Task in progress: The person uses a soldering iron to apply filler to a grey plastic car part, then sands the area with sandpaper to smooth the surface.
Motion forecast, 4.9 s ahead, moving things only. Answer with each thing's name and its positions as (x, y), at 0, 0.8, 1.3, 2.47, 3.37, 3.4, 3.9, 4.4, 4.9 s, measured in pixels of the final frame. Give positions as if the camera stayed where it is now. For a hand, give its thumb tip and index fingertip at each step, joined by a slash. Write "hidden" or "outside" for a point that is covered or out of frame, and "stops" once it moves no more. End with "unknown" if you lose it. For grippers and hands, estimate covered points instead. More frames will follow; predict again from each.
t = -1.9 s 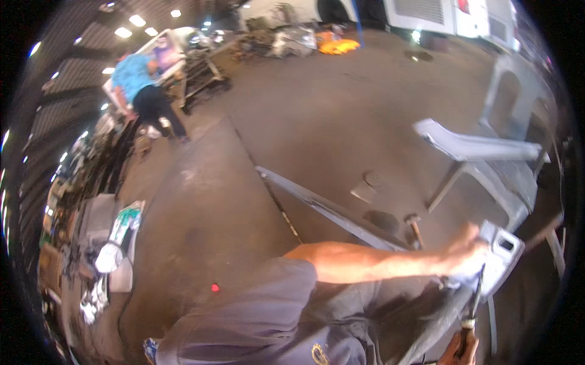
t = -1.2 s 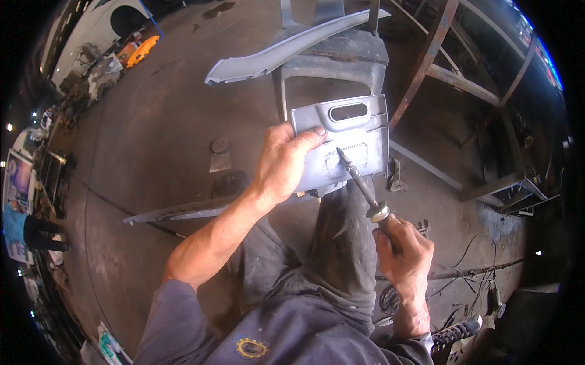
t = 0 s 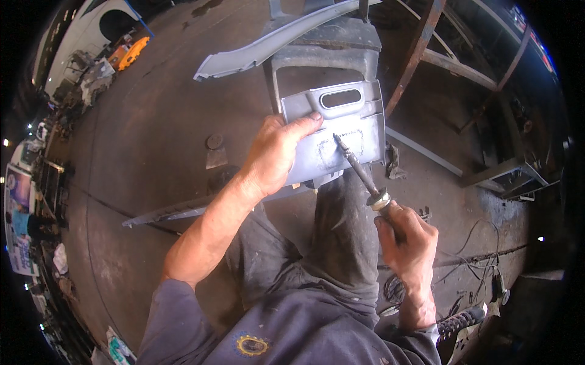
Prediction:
grey plastic car trim panel with oval slot: (324, 151) (324, 153) (322, 151) (326, 153) (323, 163) (326, 166) (330, 199) (330, 204) (319, 185)
soldering iron: (376, 196) (377, 199) (379, 196) (380, 199) (410, 205) (422, 206) (437, 220) (437, 202) (420, 152)
left hand: (316, 118)/(331, 120) (319, 120)/(327, 118) (317, 118)/(328, 117) (319, 120)/(332, 119) (321, 132)/(331, 131) (324, 138)/(333, 135) (347, 257)/(366, 235) (329, 184)/(320, 149) (319, 166)/(315, 145)
right hand: (382, 224)/(389, 211) (382, 226)/(389, 213) (385, 225)/(393, 212) (386, 225)/(392, 213) (410, 226)/(417, 215) (420, 224)/(426, 214) (403, 235)/(418, 222) (399, 209)/(418, 200) (388, 161)/(398, 154)

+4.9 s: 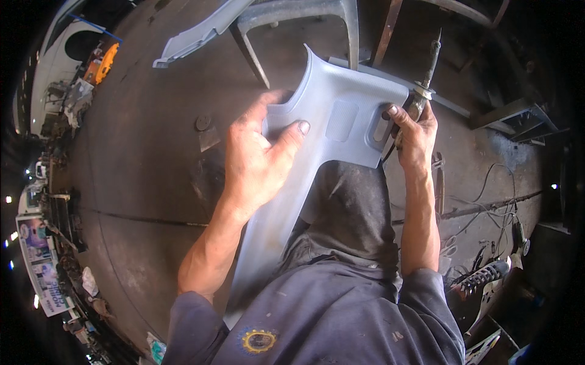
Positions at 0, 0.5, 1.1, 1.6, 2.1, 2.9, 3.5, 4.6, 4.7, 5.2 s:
grey plastic car trim panel with oval slot: (311, 146) (309, 145) (307, 142) (309, 126) (303, 148) (309, 154) (293, 147) (273, 136) (253, 114) (259, 101)
soldering iron: (423, 91) (422, 91) (419, 80) (362, 33) (367, 38) (403, 45) (396, 46) (372, 165) (375, 162) (379, 156)
left hand: (303, 124)/(294, 101) (294, 123)/(282, 93) (391, 199)/(389, 158) (363, 231)/(371, 181) outside outside (366, 164)/(345, 112) (245, 99)/(259, 82) (217, 84)/(240, 60) (234, 62)/(251, 41)
right hand: (388, 106)/(398, 96) (384, 106)/(396, 95) (389, 96)/(396, 91) (352, 80)/(362, 55) (364, 81)/(371, 62) (390, 80)/(390, 64) (374, 80)/(383, 71) (376, 202)/(392, 176) (377, 198)/(394, 172) (379, 190)/(396, 167)

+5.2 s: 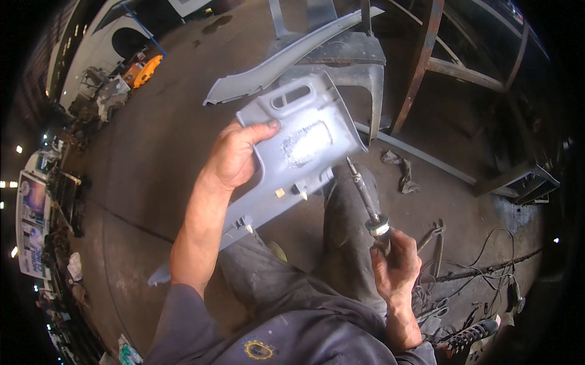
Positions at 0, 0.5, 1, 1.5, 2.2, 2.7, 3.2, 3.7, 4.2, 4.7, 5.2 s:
grey plastic car trim panel with oval slot: (288, 164) (305, 193) (312, 189) stops
soldering iron: (377, 222) (365, 233) (368, 235) (367, 235) (366, 237) (365, 234) stops
left hand: (274, 129)/(289, 111) (299, 168)/(312, 157) (312, 203)/(320, 168) (311, 203)/(319, 165) stops
right hand: (372, 250)/(389, 232) (366, 261)/(379, 243) (375, 262)/(380, 244) (373, 262)/(378, 245) (371, 264)/(378, 246) (369, 261)/(375, 243) (371, 260)/(377, 242) (375, 257)/(380, 239) (375, 260)/(380, 242) (378, 260)/(382, 243) (372, 257)/(379, 241)

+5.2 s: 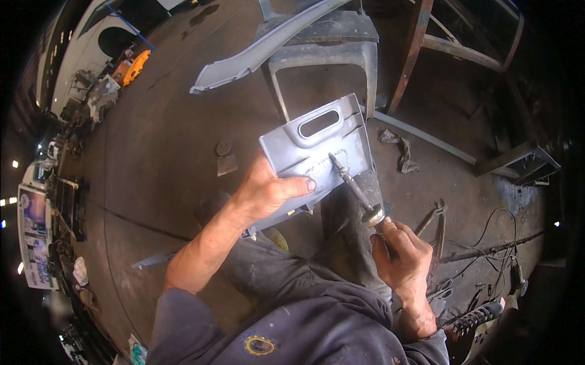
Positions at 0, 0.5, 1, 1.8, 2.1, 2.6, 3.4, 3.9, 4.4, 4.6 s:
grey plastic car trim panel with oval slot: (310, 170) (309, 169) (306, 166) (228, 163) (241, 172) (250, 164) (244, 159) (252, 161) (281, 160) (285, 160)
soldering iron: (371, 213) (376, 211) (365, 214) (460, 222) (412, 240) (387, 218) (352, 191) (355, 190) (362, 189) (349, 189)
left hand: (312, 185)/(318, 142) (312, 186)/(317, 143) (306, 181)/(312, 141) (198, 141)/(208, 124) (216, 155)/(215, 133) (235, 140)/(234, 127) (228, 139)/(231, 131) (242, 149)/(249, 137) (271, 165)/(278, 144) (273, 165)/(282, 150)
right hand: (377, 240)/(383, 223) (382, 238)/(387, 222) (373, 242)/(378, 223) (451, 239)/(461, 229) (410, 251)/(416, 240) (377, 196)/(380, 187) (356, 199)/(356, 190) (386, 170)/(388, 161) (376, 214)/(377, 191) (361, 216)/(364, 192)

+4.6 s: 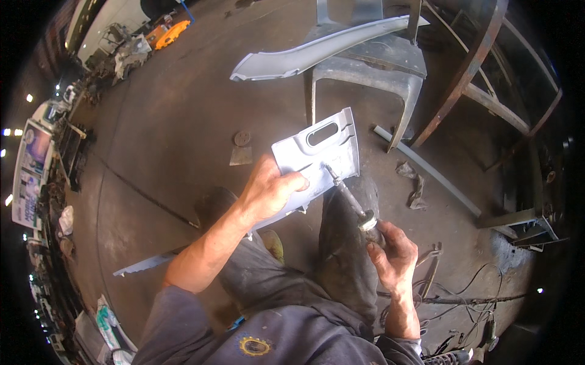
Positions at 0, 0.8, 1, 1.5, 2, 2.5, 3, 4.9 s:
grey plastic car trim panel with oval slot: (313, 175) (302, 172) (301, 172) (301, 172) (300, 173) (299, 171) (299, 172) (295, 177)
soldering iron: (365, 218) (352, 218) (353, 218) (355, 216) (354, 215) (351, 218) (362, 210) (348, 220)
left hand: (300, 179)/(312, 164) (289, 176)/(303, 158) (287, 177)/(302, 159) (286, 172)/(301, 160) (286, 172)/(301, 159) (291, 182)/(304, 150) (290, 182)/(304, 152) (284, 178)/(299, 162)
right hand: (369, 247)/(378, 225) (358, 246)/(366, 225) (361, 246)/(368, 224) (363, 243)/(370, 222) (360, 244)/(368, 221) (362, 245)/(368, 221) (367, 239)/(374, 217) (358, 245)/(365, 223)

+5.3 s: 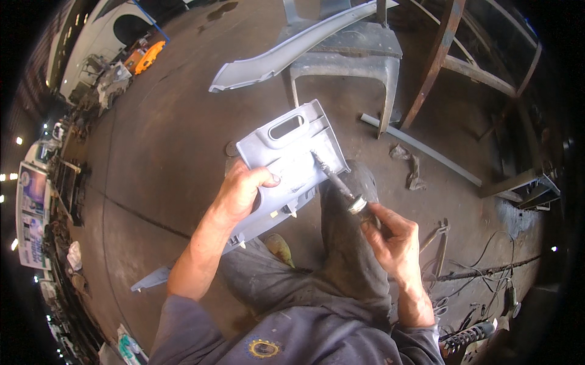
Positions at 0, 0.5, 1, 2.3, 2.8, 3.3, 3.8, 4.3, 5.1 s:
soldering iron: (356, 203) (355, 199) (361, 200) (360, 201) (360, 210) (339, 216) (353, 206) (360, 206) (362, 202)
left hand: (273, 179)/(285, 149) (276, 191)/(290, 149) (279, 190)/(292, 149) (276, 182)/(292, 149) (277, 180)/(292, 146) (277, 158)/(288, 143) (276, 169)/(290, 136) (271, 173)/(293, 137) (270, 169)/(289, 137)
right hand: (365, 227)/(371, 206) (369, 224)/(372, 202) (373, 227)/(377, 205) (371, 225)/(376, 202) (371, 228)/(375, 206) (351, 238)/(355, 216) (361, 230)/(368, 211) (370, 229)/(374, 209) (373, 224)/(376, 205)

